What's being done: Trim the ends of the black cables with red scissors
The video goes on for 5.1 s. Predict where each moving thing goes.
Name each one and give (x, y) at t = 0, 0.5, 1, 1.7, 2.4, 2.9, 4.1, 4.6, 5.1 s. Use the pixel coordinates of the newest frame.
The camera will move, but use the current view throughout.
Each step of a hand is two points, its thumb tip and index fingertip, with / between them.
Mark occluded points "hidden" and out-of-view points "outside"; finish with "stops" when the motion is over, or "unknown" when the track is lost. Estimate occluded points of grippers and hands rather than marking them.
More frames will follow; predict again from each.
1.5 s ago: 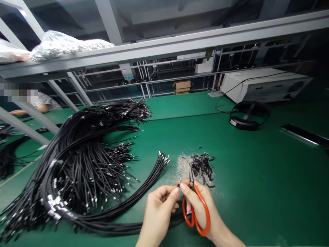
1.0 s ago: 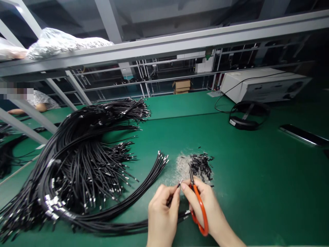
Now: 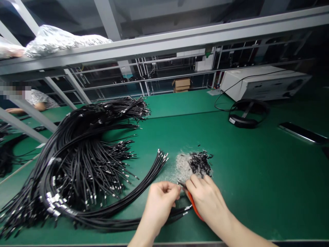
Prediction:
red-handled scissors: (192, 200) (193, 197) (198, 195) (197, 198) (197, 201) (190, 197) (199, 200) (207, 203) (198, 202)
black cable: (178, 185) (179, 184) (177, 186) (175, 186) (176, 184) (176, 185) (178, 195) hidden hidden
left hand: (182, 186)/(181, 195) (181, 185)/(182, 193) (181, 189)/(180, 190) (177, 190)/(178, 193) (179, 186)/(178, 193) (180, 184)/(178, 194) (185, 199)/(181, 200) (152, 177)/(154, 177) (150, 175)/(151, 176)
right hand: (191, 185)/(189, 191) (189, 184)/(190, 189) (178, 183)/(180, 187) (178, 182)/(180, 188) (186, 186)/(188, 188) (191, 183)/(188, 190) (184, 191)/(187, 198) (190, 193)/(193, 197) (185, 193)/(186, 197)

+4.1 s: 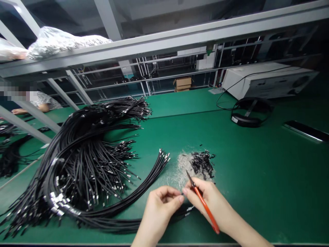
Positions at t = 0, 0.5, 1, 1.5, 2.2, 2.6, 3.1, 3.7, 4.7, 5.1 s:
red-handled scissors: (202, 201) (209, 204) (201, 203) (202, 204) (199, 194) (198, 194) (189, 199) (193, 199) (203, 194) (198, 197)
black cable: hidden hidden hidden (151, 176) (171, 181) (177, 189) (175, 187) (178, 186) (179, 186) (177, 190)
left hand: (187, 200)/(183, 201) (154, 177)/(156, 177) (152, 174)/(153, 176) (151, 177)/(152, 179) (170, 184)/(171, 187) (176, 194)/(180, 194) (178, 186)/(182, 187) (180, 184)/(182, 194) (182, 187)/(185, 196) (181, 189)/(184, 190)
right hand: (186, 192)/(189, 199) (192, 194)/(196, 198) (187, 193)/(189, 197) (189, 193)/(191, 199) (184, 176)/(182, 174) (183, 178)/(184, 184) (185, 182)/(186, 189) (192, 186)/(191, 190) (187, 177)/(187, 183) (181, 179)/(182, 184)

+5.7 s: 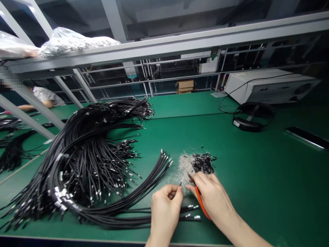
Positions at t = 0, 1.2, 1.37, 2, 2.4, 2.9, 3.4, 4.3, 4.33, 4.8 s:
red-handled scissors: (199, 198) (200, 200) (206, 194) (199, 200) (198, 199) (198, 199) (198, 199) (191, 197) (191, 197) (196, 197)
right hand: (189, 184)/(192, 186) (189, 189)/(195, 191) (192, 179)/(192, 184) (182, 184)/(182, 189) (183, 183)/(181, 186) (183, 183)/(183, 188) (183, 184)/(182, 189) (190, 183)/(188, 189) (190, 183)/(188, 190) (188, 180)/(188, 186)

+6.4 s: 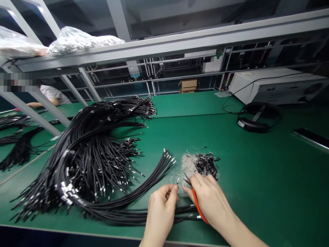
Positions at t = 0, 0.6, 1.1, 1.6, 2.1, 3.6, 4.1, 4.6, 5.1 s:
red-handled scissors: (196, 200) (191, 199) (193, 200) (201, 190) (199, 194) (197, 200) (199, 198) (193, 203) (196, 201)
left hand: (178, 185)/(179, 196) (181, 183)/(180, 196) (181, 184)/(181, 194) (181, 183)/(181, 196) (181, 189)/(179, 193) (179, 194)/(181, 189) (179, 187)/(181, 190) (178, 187)/(181, 193) (180, 186)/(182, 190)
right hand: (186, 185)/(190, 190) (192, 186)/(191, 191) (196, 187)/(192, 190) (195, 176)/(195, 179) (180, 185)/(181, 188) (181, 180)/(183, 189) (187, 183)/(191, 186) (188, 192)/(191, 192) (191, 187)/(192, 190)

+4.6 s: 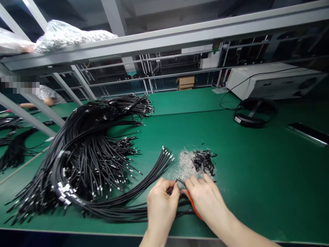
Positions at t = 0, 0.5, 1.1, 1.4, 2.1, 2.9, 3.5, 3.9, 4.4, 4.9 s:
red-handled scissors: (191, 199) (193, 197) (197, 192) (211, 192) (198, 183) (187, 194) (192, 196) (191, 192) (199, 188) (200, 186)
black cable: (174, 185) (175, 185) (176, 185) (179, 196) hidden hidden hidden hidden hidden hidden
black cable: hidden hidden hidden hidden (172, 183) (174, 184) (174, 179) (175, 179) (177, 179) (177, 183)
left hand: (176, 184)/(178, 190) (177, 183)/(180, 187) (180, 190)/(181, 182) (176, 198)/(177, 188) (167, 189)/(169, 188) (176, 187)/(181, 184) (176, 178)/(178, 186) (176, 179)/(177, 187) (179, 177)/(179, 188) (178, 177)/(179, 190)
right hand: (186, 188)/(189, 188) (188, 184)/(190, 186) (185, 179)/(183, 175) (196, 186)/(194, 178) (186, 171)/(185, 173) (182, 177)/(183, 184) (184, 189)/(189, 184) (186, 184)/(188, 184) (190, 179)/(194, 180) (180, 180)/(181, 181)

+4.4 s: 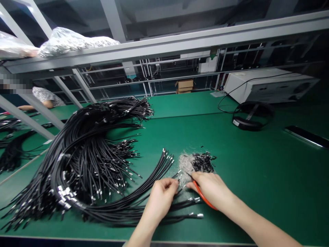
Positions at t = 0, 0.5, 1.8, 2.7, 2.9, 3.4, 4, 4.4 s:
red-handled scissors: (199, 191) (200, 189) (189, 202) (190, 196) (190, 197) (192, 199) (196, 188) (199, 190)
black cable: (177, 182) (177, 186) (175, 185) (175, 182) (175, 182) (177, 183) (175, 187) (177, 190)
left hand: (179, 180)/(180, 192) (178, 180)/(179, 193) (177, 187)/(179, 192) (179, 180)/(179, 188) (180, 181)/(179, 188) (181, 182)/(180, 189) (179, 187)/(176, 191) (179, 190)/(178, 197)
right hand: (190, 183)/(194, 183) (181, 183)/(181, 184) (181, 186)/(180, 190) (187, 184)/(188, 185) (188, 183)/(187, 185) (191, 185)/(189, 188) (177, 184)/(178, 187) (182, 185)/(182, 190)

